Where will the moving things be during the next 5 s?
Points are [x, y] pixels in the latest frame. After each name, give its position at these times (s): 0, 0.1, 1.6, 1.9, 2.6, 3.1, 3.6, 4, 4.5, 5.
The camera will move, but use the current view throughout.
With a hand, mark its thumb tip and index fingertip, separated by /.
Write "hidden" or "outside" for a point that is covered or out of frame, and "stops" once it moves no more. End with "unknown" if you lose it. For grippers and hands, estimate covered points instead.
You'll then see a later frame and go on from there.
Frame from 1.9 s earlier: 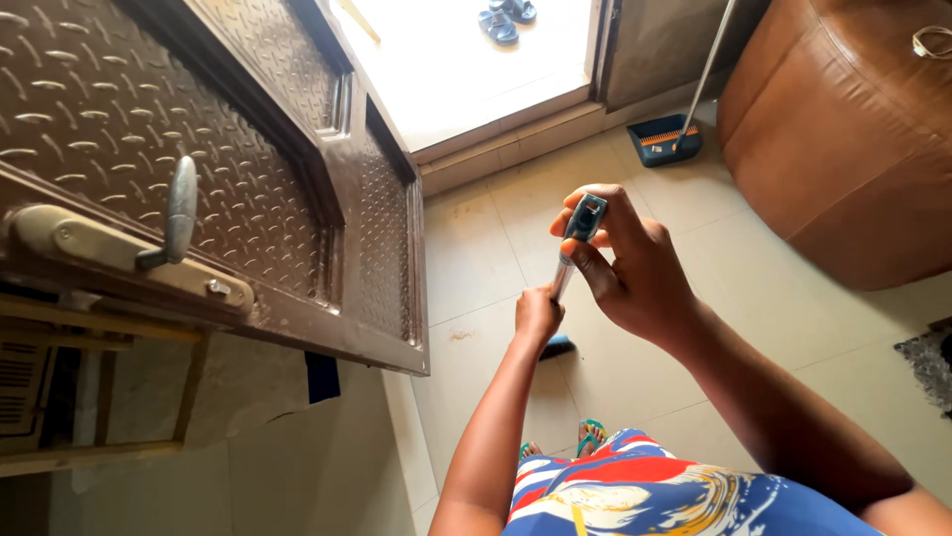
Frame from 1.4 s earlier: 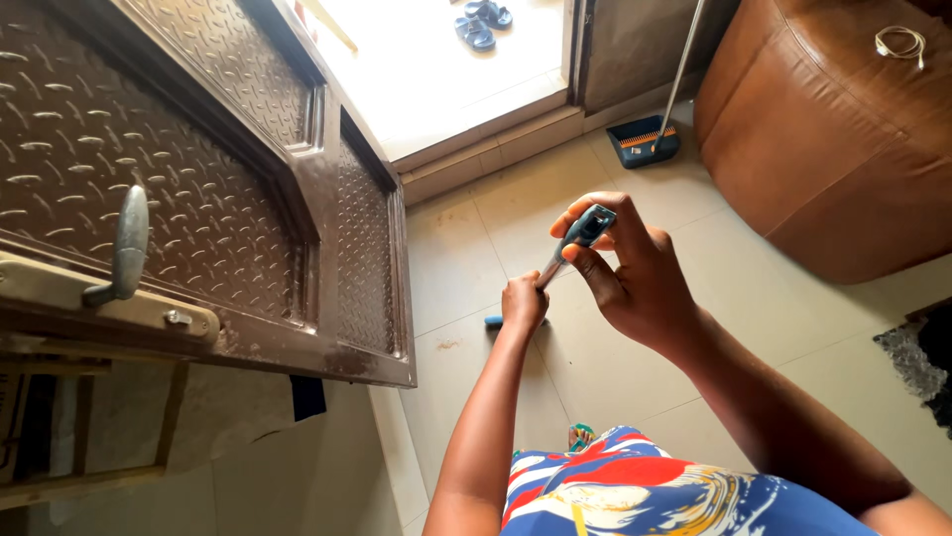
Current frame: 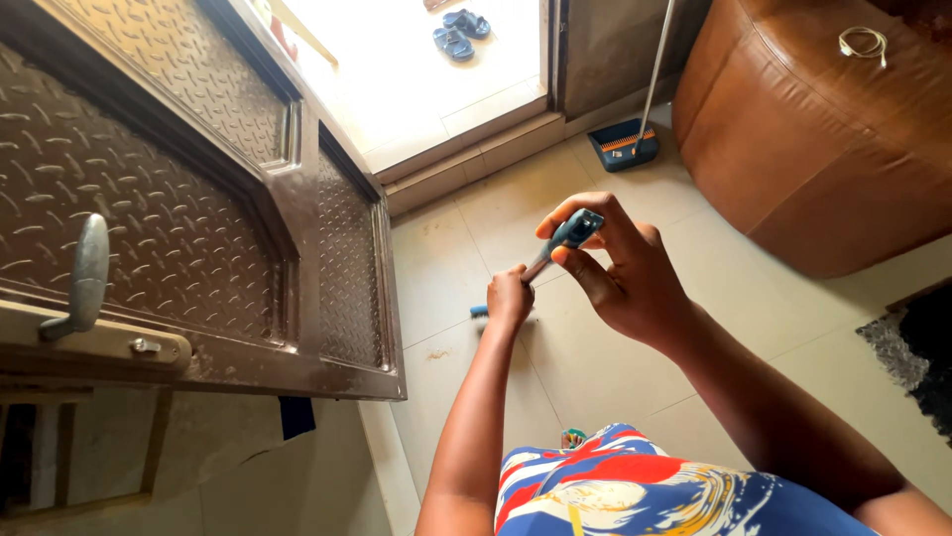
blue broom with metal handle: [530, 274] [531, 273] [643, 391] [685, 426] [745, 479] [735, 457] [709, 424] [696, 402] [731, 437] [683, 401]
left hand: [523, 283]/[528, 279] [527, 280]/[529, 277] [627, 400]/[620, 385] [661, 427]/[660, 409] [700, 469]/[702, 463] [687, 444]/[694, 444] [662, 404]/[671, 405] [651, 380]/[657, 381] [686, 425]/[697, 429] [645, 391]/[655, 395]
right hand: [550, 251]/[563, 213] [554, 256]/[565, 219] [709, 359]/[730, 359] [790, 421]/[831, 411] [860, 474]/[904, 489] [844, 455]/[881, 469] [841, 457]/[877, 461] [847, 455]/[886, 454] [870, 434]/[910, 441] [815, 403]/[859, 405]

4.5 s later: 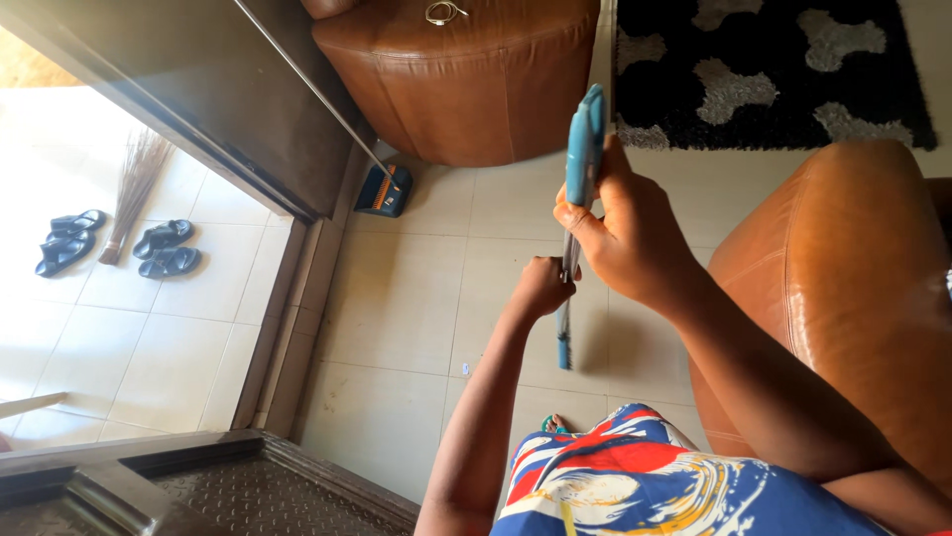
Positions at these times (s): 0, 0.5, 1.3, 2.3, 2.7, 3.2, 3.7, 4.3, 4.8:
blue broom with metal handle: [568, 268] [536, 280] [547, 254] [594, 208] [590, 202] [587, 190] [665, 149] [650, 157] [625, 164]
left hand: [567, 285]/[574, 279] [533, 296]/[540, 291] [537, 274]/[547, 268] [571, 242]/[584, 236] [565, 237]/[576, 231] [555, 226]/[565, 222] [636, 197]/[641, 192] [620, 198]/[625, 196] [589, 201]/[597, 199]
right hand: [561, 203]/[574, 186] [544, 214]/[556, 191] [573, 172]/[594, 142] [624, 116]/[640, 101] [626, 109]/[643, 92] [657, 100]/[672, 81] [722, 11]/outside [704, 28]/[723, 18] [700, 64]/[719, 37]

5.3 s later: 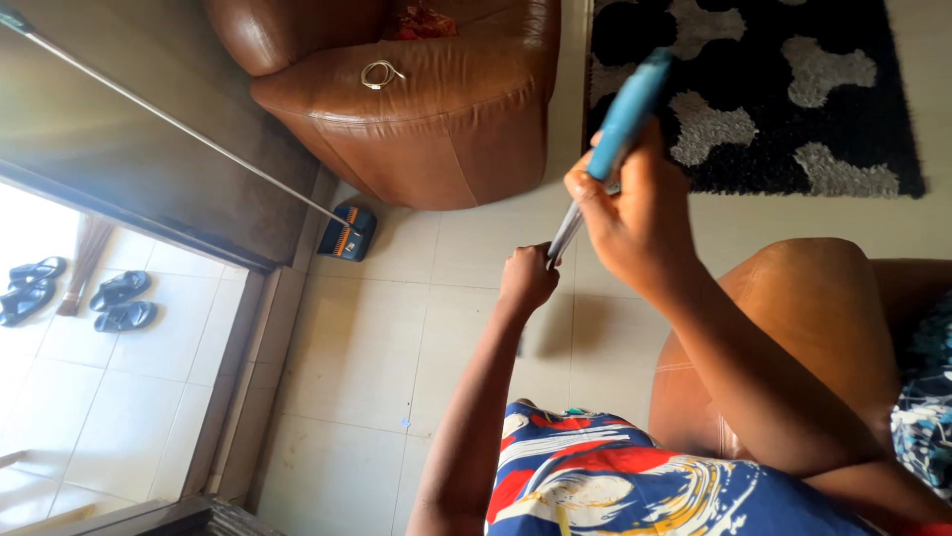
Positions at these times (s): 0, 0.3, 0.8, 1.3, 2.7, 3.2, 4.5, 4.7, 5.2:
blue broom with metal handle: [553, 253] [564, 262] [519, 244] [489, 239] [486, 214] [445, 222] [463, 227] [448, 226] [445, 211]
left hand: [547, 270]/[555, 265] [573, 261]/[563, 263] [525, 258]/[532, 253] [492, 258]/[498, 253] [507, 227]/[510, 220] [467, 233]/[468, 224] [489, 240]/[490, 238] [468, 239]/[469, 233] [458, 230]/[463, 220]
right hand: [576, 169]/[602, 140] [528, 175]/[551, 148] [504, 160]/[523, 149] [481, 164]/[499, 152] [439, 134]/[458, 122] [407, 141]/[422, 120] [414, 153]/[433, 137] [416, 149]/[432, 127] [448, 121]/[468, 96]

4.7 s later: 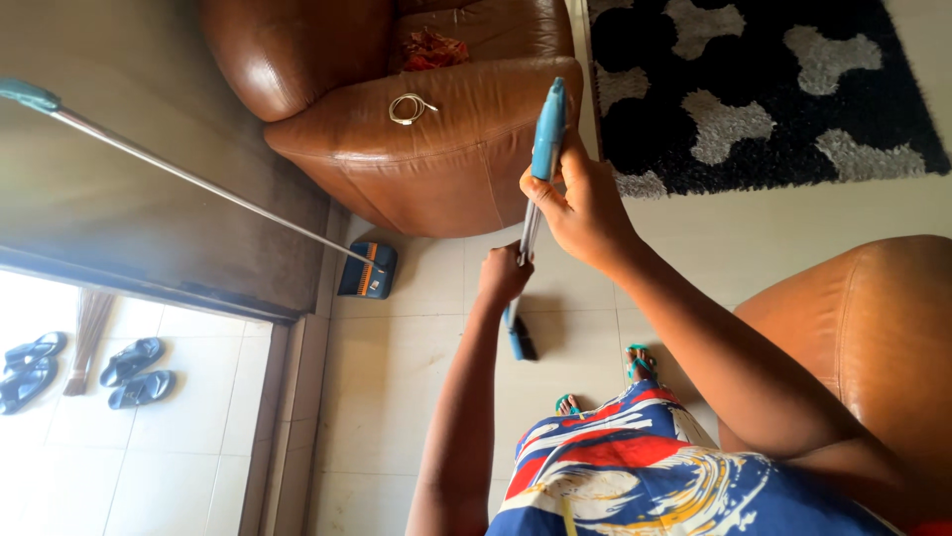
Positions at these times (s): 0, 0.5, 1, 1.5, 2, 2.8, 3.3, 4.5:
blue broom with metal handle: [525, 252] [525, 237] [613, 202] [604, 197] [584, 189] [648, 175] [592, 185] [607, 189]
left hand: [528, 262]/[528, 256] [519, 254]/[522, 244] [614, 219]/[606, 214] [591, 227]/[589, 220] [561, 224]/[562, 213] [632, 182]/[618, 177] [572, 218]/[572, 212] [606, 201]/[592, 192]
right hand: [523, 177]/[539, 153] [563, 146]/[580, 119] [596, 114]/[614, 73] [625, 100]/[642, 85] [629, 86]/[642, 65] [633, 86]/[641, 63] [624, 94]/[626, 88] [585, 115]/[589, 91]

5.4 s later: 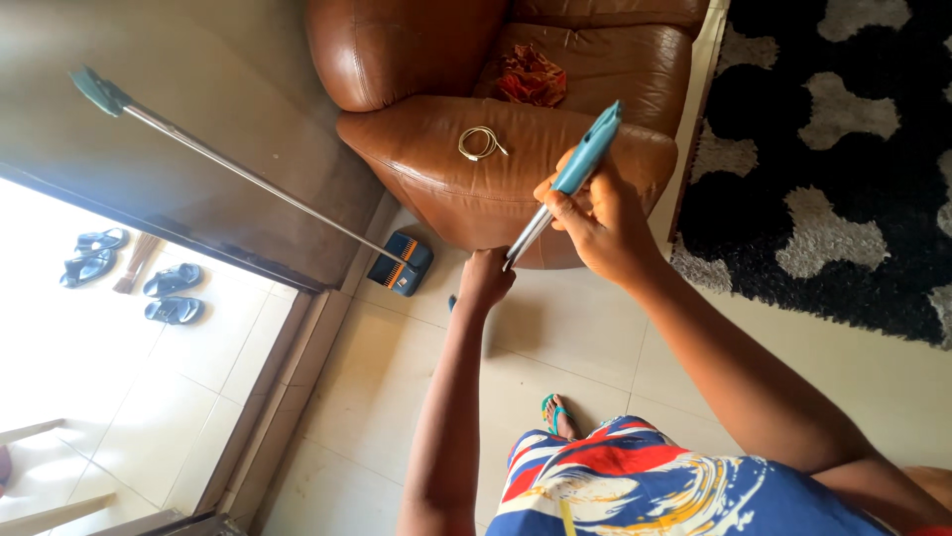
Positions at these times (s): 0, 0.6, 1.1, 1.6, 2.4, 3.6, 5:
blue broom with metal handle: [512, 256] [537, 247] [514, 256] [476, 270] [486, 280] [453, 316] [432, 362]
left hand: [508, 271]/[510, 264] [557, 240]/[552, 221] [522, 268]/[519, 263] [478, 282]/[482, 275] [508, 287]/[510, 285] [467, 318]/[464, 312] [435, 356]/[431, 341]
right hand: [546, 192]/[558, 174] [483, 214]/[505, 200] [485, 205]/[502, 203] [475, 208]/[482, 199] [409, 220]/[429, 194] [402, 268]/[422, 248] [415, 373]/[411, 340]

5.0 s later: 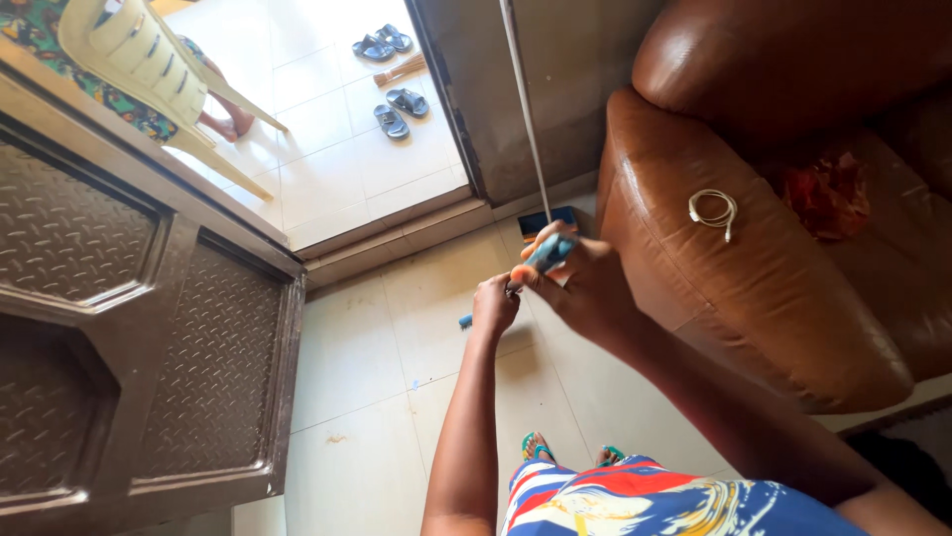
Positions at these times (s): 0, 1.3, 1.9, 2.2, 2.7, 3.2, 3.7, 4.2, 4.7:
blue broom with metal handle: [513, 289] [452, 281] [419, 292] [406, 313] [393, 299] [384, 289] [356, 310] [357, 320] [331, 300]
left hand: [511, 292]/[520, 280] [461, 292]/[471, 287] [441, 311]/[443, 308] [428, 342]/[433, 336] [421, 313]/[423, 308] [411, 292]/[414, 295] [390, 333]/[394, 326] [391, 343]/[394, 335] [389, 293]/[385, 290]
right hand: [514, 275]/[533, 256] [418, 255]/[445, 245] [369, 221]/[393, 195] [347, 239]/[374, 218] [331, 258]/[352, 235] [321, 280]/[336, 257] [278, 248]/[291, 225] [283, 272]/[293, 249] [268, 297]/[262, 275]

